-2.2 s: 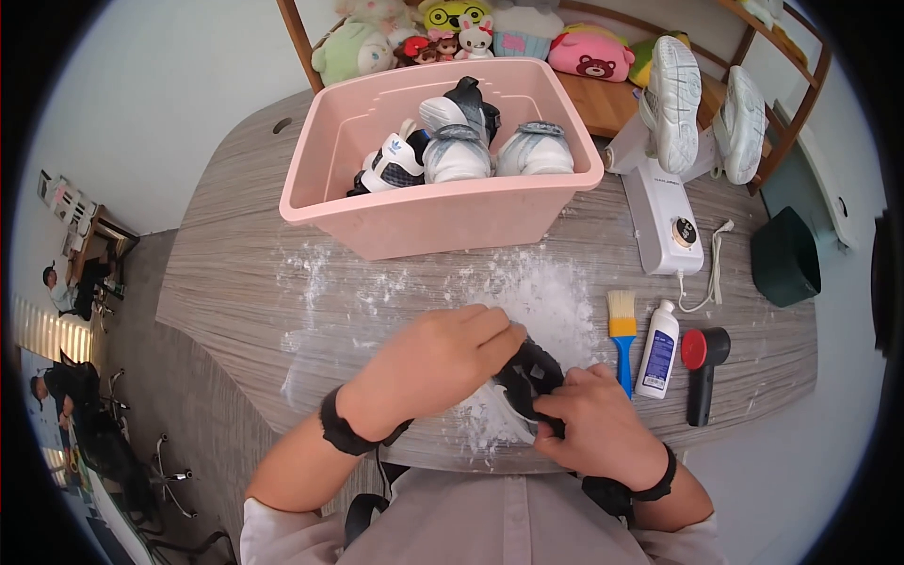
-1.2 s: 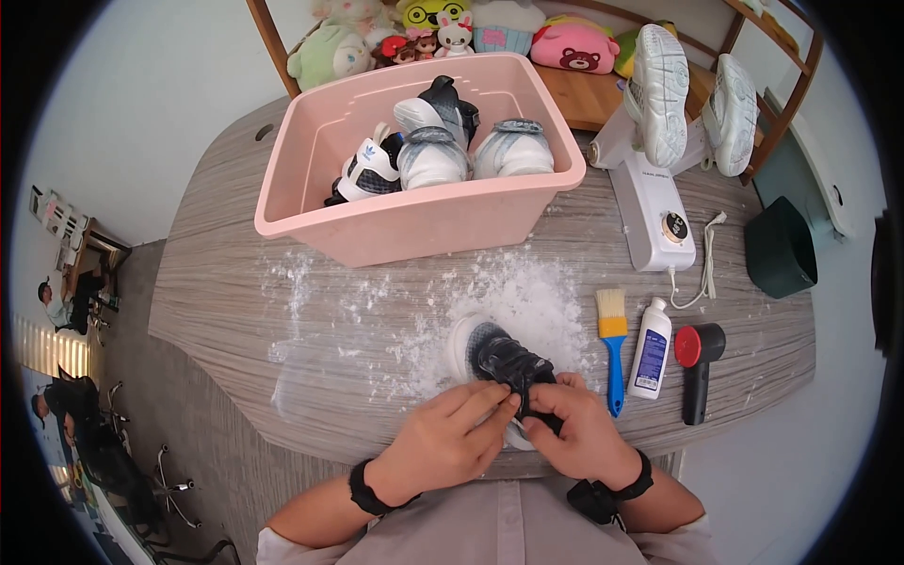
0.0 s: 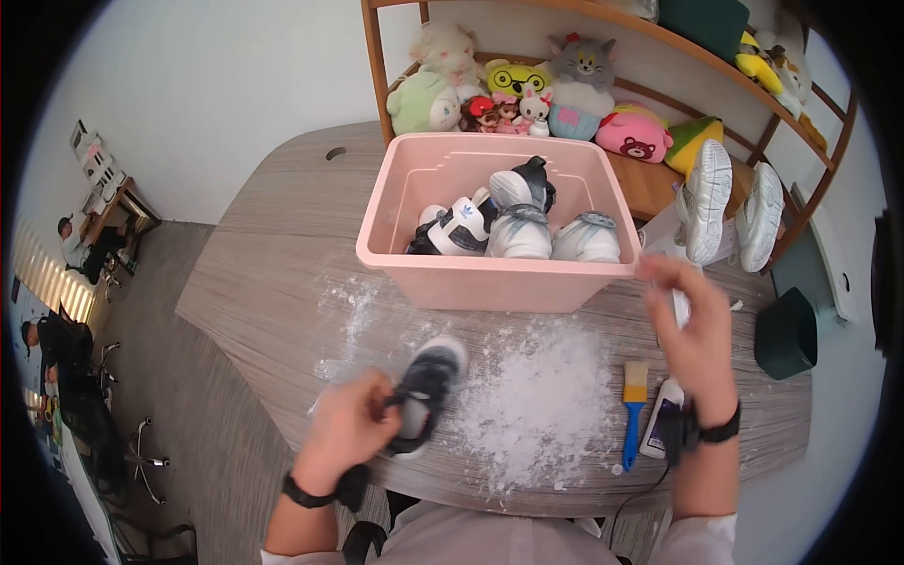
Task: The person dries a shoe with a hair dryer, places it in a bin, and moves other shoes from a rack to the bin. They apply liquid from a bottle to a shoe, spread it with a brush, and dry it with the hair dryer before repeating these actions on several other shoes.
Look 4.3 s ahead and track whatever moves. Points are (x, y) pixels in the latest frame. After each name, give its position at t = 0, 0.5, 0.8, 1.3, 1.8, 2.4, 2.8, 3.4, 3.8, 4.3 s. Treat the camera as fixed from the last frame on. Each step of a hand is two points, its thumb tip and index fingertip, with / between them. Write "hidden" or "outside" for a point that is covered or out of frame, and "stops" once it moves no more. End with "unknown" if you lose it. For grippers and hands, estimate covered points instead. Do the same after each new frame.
black and gray sneaker: (425, 390) (289, 292) (299, 264) (288, 249) stops
black and gray sneaker: (524, 185) (524, 186) (518, 185) (615, 170) (514, 429) (502, 428) (516, 436) (368, 357) (318, 249) hidden
left hand: (392, 409)/(382, 397) (263, 299)/(263, 280) (267, 270)/(268, 260) (285, 282)/(279, 263) (467, 460)/(476, 442) (473, 443)/(492, 434) (488, 490)/(500, 479) (349, 411)/(353, 407) (313, 279)/(307, 265) (482, 216)/(494, 174)
right hand: (653, 296)/(647, 266) (527, 167)/(553, 180) (522, 163)/(534, 182) (709, 151)/(673, 145) (533, 499)/(526, 483) (532, 464)/(527, 433) (532, 477)/(542, 463) (530, 458)/(530, 439) (535, 468)/(533, 446) (548, 460)/(543, 432)

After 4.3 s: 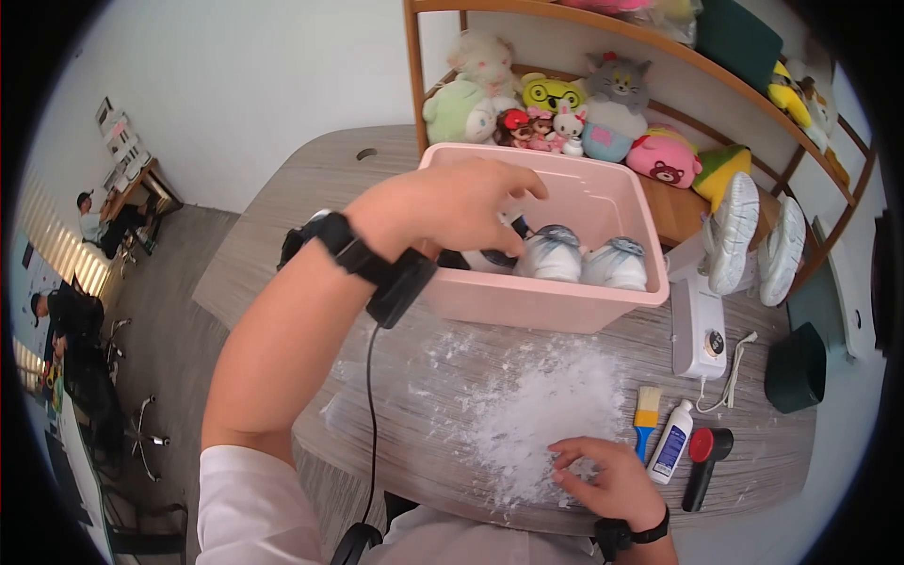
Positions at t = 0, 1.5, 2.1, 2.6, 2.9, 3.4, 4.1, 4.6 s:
white sneaker with navy lining: (551, 254) (441, 344) (442, 416) (436, 410) (436, 414) (409, 399) (505, 466) (388, 380)
white sneaker with navy lining: (616, 264) (496, 434) (492, 449) (489, 451) (490, 452) (469, 445) (457, 433) (344, 357)
left hand: (517, 235)/(531, 193) (397, 529)/(408, 477) (383, 468)/(409, 454) (421, 448)/(444, 431) (407, 452)/(404, 434) (412, 480)/(402, 474) (464, 532)/(480, 505) (368, 438)/(351, 420)
right hand: (558, 478)/(556, 451) (639, 418)/(673, 338) (506, 479)/(506, 442) (495, 478)/(485, 447) (504, 484)/(510, 435) (502, 486)/(517, 420) (531, 475)/(538, 416) (562, 420)/(553, 363)

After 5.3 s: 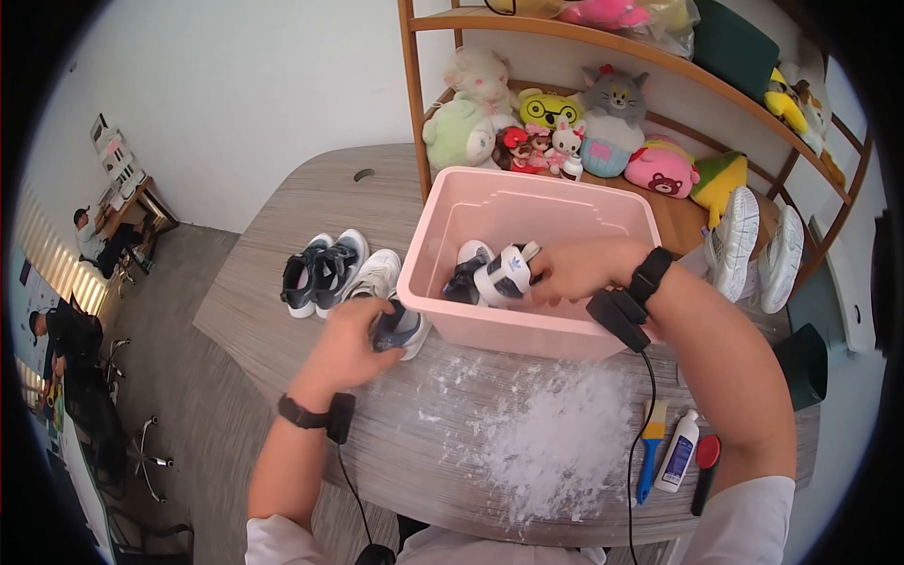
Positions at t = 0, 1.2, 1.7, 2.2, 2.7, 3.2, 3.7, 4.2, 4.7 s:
white sneaker with navy lining: (371, 282) (365, 315) stops
black shell-toe shoe with blue tabs: (508, 274) (558, 463) (515, 463) (502, 465) (501, 465) (503, 468) (522, 470) (521, 470) (513, 480)
black shell-toe shoe with blue tabs: (466, 273) (525, 289) (566, 202) (438, 471) (441, 464) (447, 459) stops
left hand: (395, 348)/(386, 317) (508, 282)/(496, 276) (539, 193)/(540, 171) (419, 478)/(426, 467) (417, 486)/(403, 465) (464, 503)/(470, 485) (507, 529)/(527, 513) (508, 540)/(531, 524) (500, 504)/(502, 484)
right hand: (537, 310)/(537, 295) (579, 510)/(572, 507) (567, 501)/(559, 467) (518, 489)/(519, 439) (513, 493)/(527, 458) (532, 473)/(529, 460) (550, 469)/(546, 464) (543, 497)/(562, 476) (542, 498)/(532, 450)

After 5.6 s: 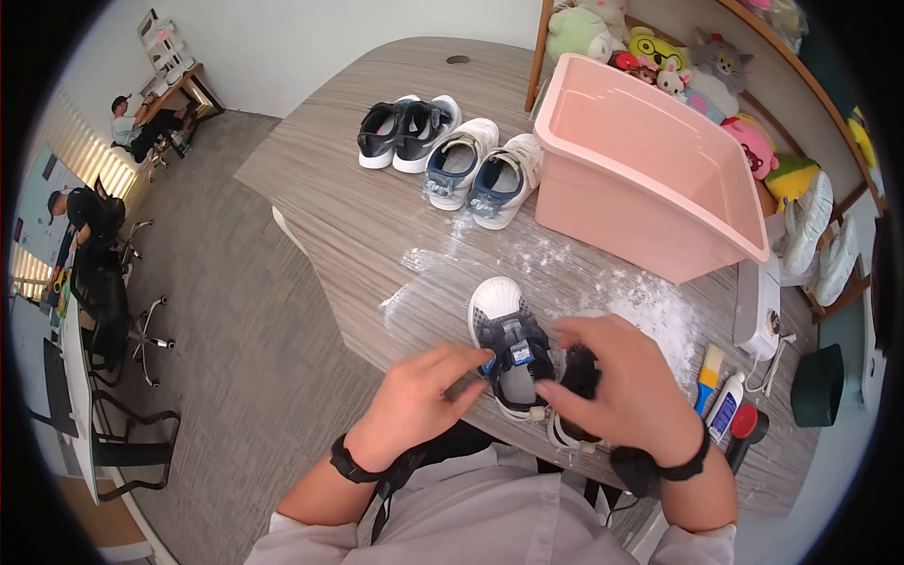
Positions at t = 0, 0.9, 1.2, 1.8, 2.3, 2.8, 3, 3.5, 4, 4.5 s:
black shell-toe shoe with blue tabs: (576, 388) (598, 407) (598, 407) (598, 407) (599, 399) (585, 366) (553, 352) (450, 287) (435, 275) (435, 275)
black shell-toe shoe with blue tabs: (510, 346) (518, 342) (531, 349) (531, 350) (494, 338) (542, 327) (507, 317) (398, 271) (386, 255) (386, 255)
white and pale green mesh shoe: (807, 223) (807, 223) (807, 223) (807, 223) (807, 223) (807, 223) (807, 223) (807, 223) (816, 210) (766, 321)
left hand: (479, 384)/(487, 358) (511, 370)/(532, 352) (510, 373)/(526, 359) (538, 372)/(550, 350) (486, 419)/(488, 404) (511, 428)/(553, 380) (500, 425)/(542, 373) (407, 358)/(408, 332) (415, 373)/(391, 291) (551, 432)/(572, 385)
right hand: (551, 400)/(560, 340) (550, 357)/(558, 345) (558, 347)/(567, 355) (549, 382)/(568, 369) (585, 402)/(603, 343) (572, 408)/(600, 325) (546, 397)/(563, 322) (679, 326)/(703, 267) (798, 232)/(832, 217) (797, 355)/(762, 320)

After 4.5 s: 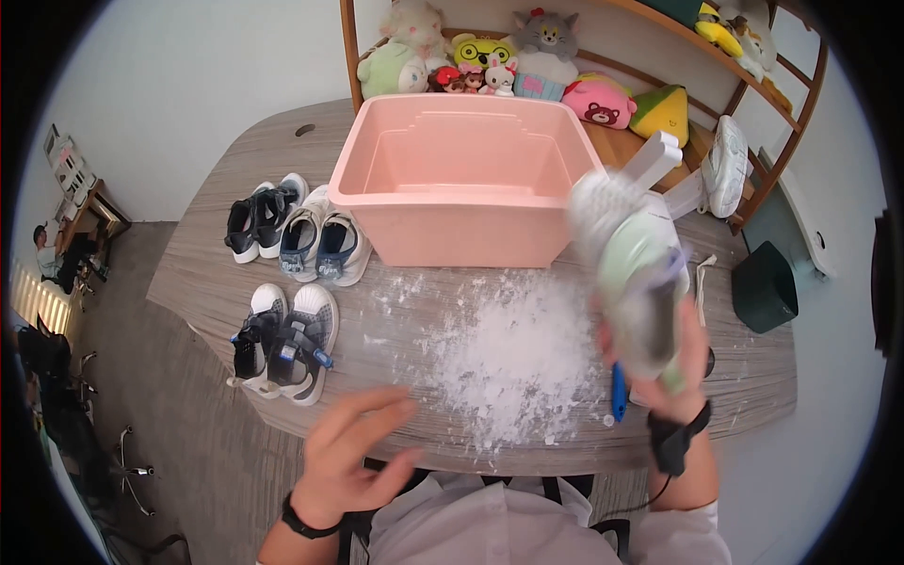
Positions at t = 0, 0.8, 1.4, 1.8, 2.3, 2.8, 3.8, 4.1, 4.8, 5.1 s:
white and pale green mesh shoe: (633, 268) (532, 378) (533, 383) (532, 380) (536, 379) (542, 405) (195, 336) (216, 331) (235, 313) (235, 313)
white and pale green mesh shoe: (726, 165) (726, 165) (726, 165) (726, 165) (726, 165) (726, 165) (726, 157) (755, 145) (560, 333) (547, 358)
left hand: (415, 450)/(404, 406) (502, 420)/(505, 398) (494, 432)/(514, 413) (516, 439)/(528, 419) (498, 475)/(516, 444) (510, 427)/(500, 392) (210, 416)/(191, 411) (216, 374)/(201, 364) (388, 428)/(377, 399) (520, 449)/(514, 423)
right hand: (682, 288)/(623, 270) (521, 445)/(524, 420) (549, 434)/(547, 394) (543, 436)/(544, 404) (543, 436)/(539, 407) (610, 403)/(601, 374) (715, 177)/(746, 160) (751, 161)/(774, 151) (605, 337)/(534, 331) (548, 392)/(542, 332)

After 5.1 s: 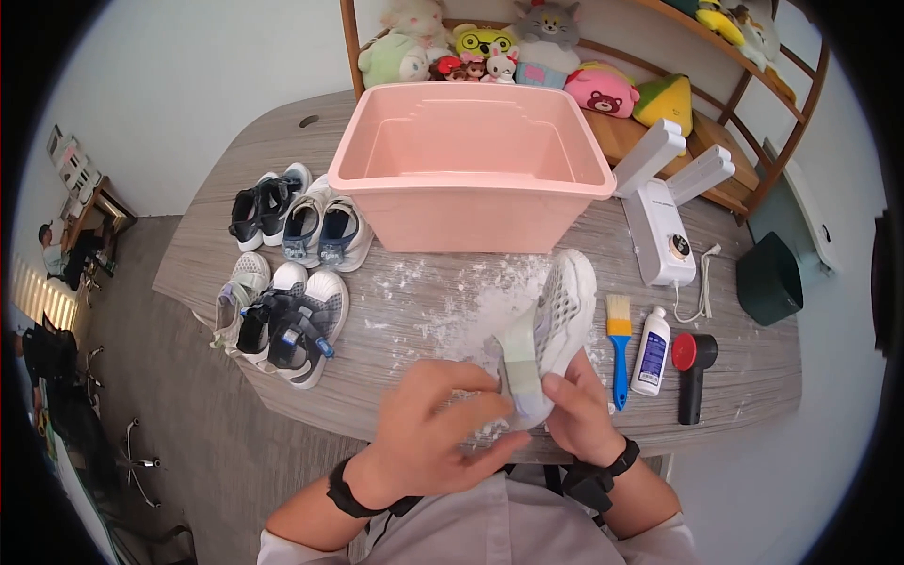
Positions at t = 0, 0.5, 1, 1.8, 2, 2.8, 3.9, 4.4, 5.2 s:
white and pale green mesh shoe: (542, 339) (529, 351) (532, 358) (540, 367) (531, 379) (505, 391) (197, 289) (216, 271) (216, 271)
left hand: (514, 432)/(507, 404) (505, 427)/(523, 415) (505, 426)/(516, 423) (496, 425)/(472, 408) (513, 415)/(511, 399) (470, 423)/(493, 383) (178, 281)/(183, 272) (172, 267)/(174, 245) (363, 516)/(356, 496)
right hand: (545, 375)/(541, 316) (525, 383)/(535, 324) (530, 386)/(541, 322) (503, 432)/(552, 323) (500, 434)/(553, 335) (531, 421)/(480, 392) (642, 413)/(656, 348) (685, 428)/(688, 408) (607, 526)/(608, 497)

